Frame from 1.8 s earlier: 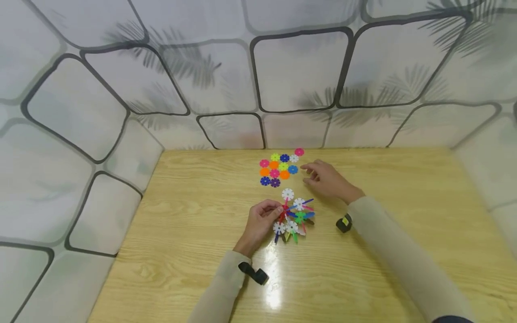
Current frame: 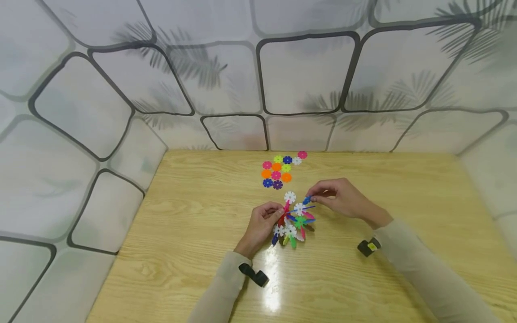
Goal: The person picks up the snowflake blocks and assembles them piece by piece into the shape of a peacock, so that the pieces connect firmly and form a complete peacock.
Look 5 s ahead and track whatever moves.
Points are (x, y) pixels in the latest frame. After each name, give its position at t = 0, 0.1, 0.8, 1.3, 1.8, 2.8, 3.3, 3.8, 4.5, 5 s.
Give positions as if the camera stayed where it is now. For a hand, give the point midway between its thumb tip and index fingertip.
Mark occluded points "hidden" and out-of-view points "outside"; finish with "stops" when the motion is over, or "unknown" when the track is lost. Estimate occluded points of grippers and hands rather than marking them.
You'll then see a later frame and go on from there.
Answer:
pink snowflake block: (302, 154) (302, 154) (302, 154) (302, 154) (302, 154) (303, 181) (296, 188) stops
right hand: (310, 199) (309, 199) (308, 202) (307, 205) (305, 162) (303, 180) (296, 189) (294, 191) (292, 192) (295, 179)

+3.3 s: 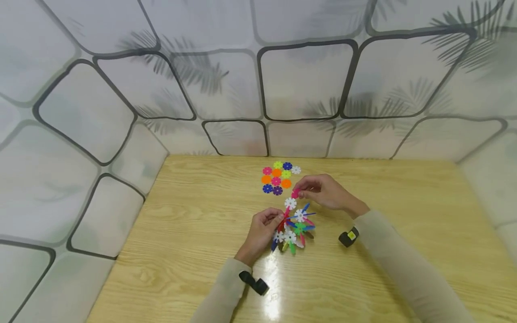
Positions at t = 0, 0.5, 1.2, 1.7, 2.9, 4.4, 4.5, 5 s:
white snowflake block: (296, 170) (296, 170) (296, 170) (296, 170) (303, 194) (297, 196) stops
right hand: (296, 194) (294, 196) (292, 197) (295, 184) (306, 193) (301, 193) (304, 190) (315, 199)

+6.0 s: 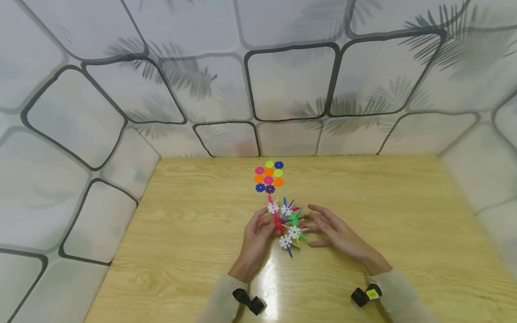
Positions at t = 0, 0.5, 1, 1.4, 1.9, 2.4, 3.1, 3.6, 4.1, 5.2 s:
multicolored snowflake block fan assembly: (288, 223) (290, 230) (298, 222) stops
pink snowflake block: (271, 199) (266, 216) (272, 227) stops
dark blue snowflake block: (260, 188) (260, 188) (260, 188) (260, 188) (260, 188) (259, 185) (268, 193) (268, 196) (269, 198) (263, 195)
orange snowflake block: (279, 182) (279, 182) (279, 182) (279, 182) (279, 182) (278, 181) (276, 187) (275, 190) (276, 192) hidden
left hand: (273, 216) (275, 232) (286, 240) (286, 242) (261, 190) (259, 188) (266, 190) (267, 194) (269, 196) (262, 195)
right hand: (311, 211) (313, 207) (306, 194) (306, 194) (286, 174) (277, 182) (279, 187) (277, 191) (277, 194) (266, 185)

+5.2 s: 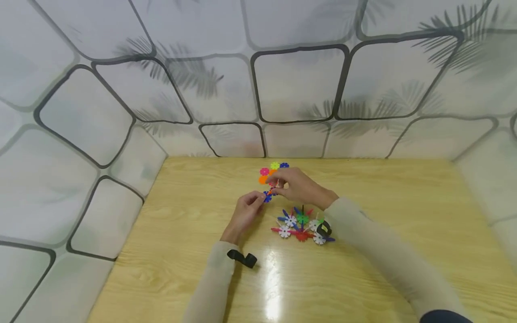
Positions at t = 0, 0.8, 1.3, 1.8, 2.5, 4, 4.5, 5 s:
neon yellow snowflake block: (283, 174) (283, 174) (283, 174) (283, 174) (283, 174) (285, 185) (287, 193) (282, 198)
right hand: (270, 187) (275, 195) (278, 192) (282, 198) (280, 201) (285, 185) (287, 195) (284, 202)

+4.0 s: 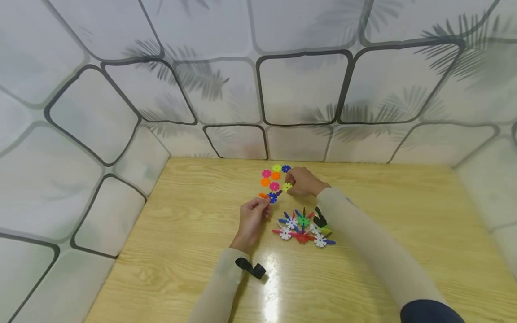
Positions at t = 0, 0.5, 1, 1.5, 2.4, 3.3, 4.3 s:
dark blue snowflake block: (273, 197) (274, 192) (277, 194) (276, 194) (273, 202) (275, 205) (272, 210)
purple snowflake block: (279, 193) (279, 187) (282, 189) (281, 189) (280, 203) (279, 209) (275, 215)
neon yellow snowflake block: (287, 187) (289, 195) (284, 200) (281, 200) (271, 211) hidden hidden
dark blue snowflake block: (286, 169) (286, 169) (286, 169) (286, 169) (286, 169) (281, 185) (277, 197)
right hand: (287, 187) (289, 197) (286, 203) (281, 205) (287, 173) (282, 183) (277, 193)

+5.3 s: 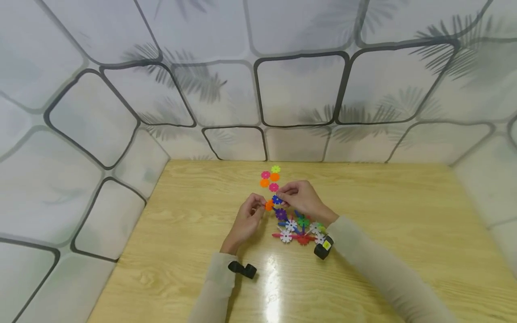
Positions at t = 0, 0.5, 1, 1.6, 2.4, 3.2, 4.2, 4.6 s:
pink snowflake block: (276, 235) (276, 235) (276, 235) (276, 235) (276, 235) (276, 235) (279, 239) (305, 254)
orange snowflake block: (269, 205) (277, 212) (283, 218) (272, 203) (271, 204) (271, 203) (269, 206) (272, 209)
neon yellow snowflake block: hidden (268, 214) (271, 219) (274, 217) (272, 218) (274, 217) (271, 220) (276, 223)
dark blue snowflake block: (277, 199) (274, 199) (278, 196) (283, 200) (280, 205) (279, 203) (276, 205) (280, 209)
left hand: (265, 205) (272, 213) (282, 216) (269, 205) (270, 204) (271, 206) (267, 208) (271, 211)
right hand: (277, 195) (276, 194) (280, 191) (286, 196) (282, 201) (292, 200) (302, 227) (312, 220)

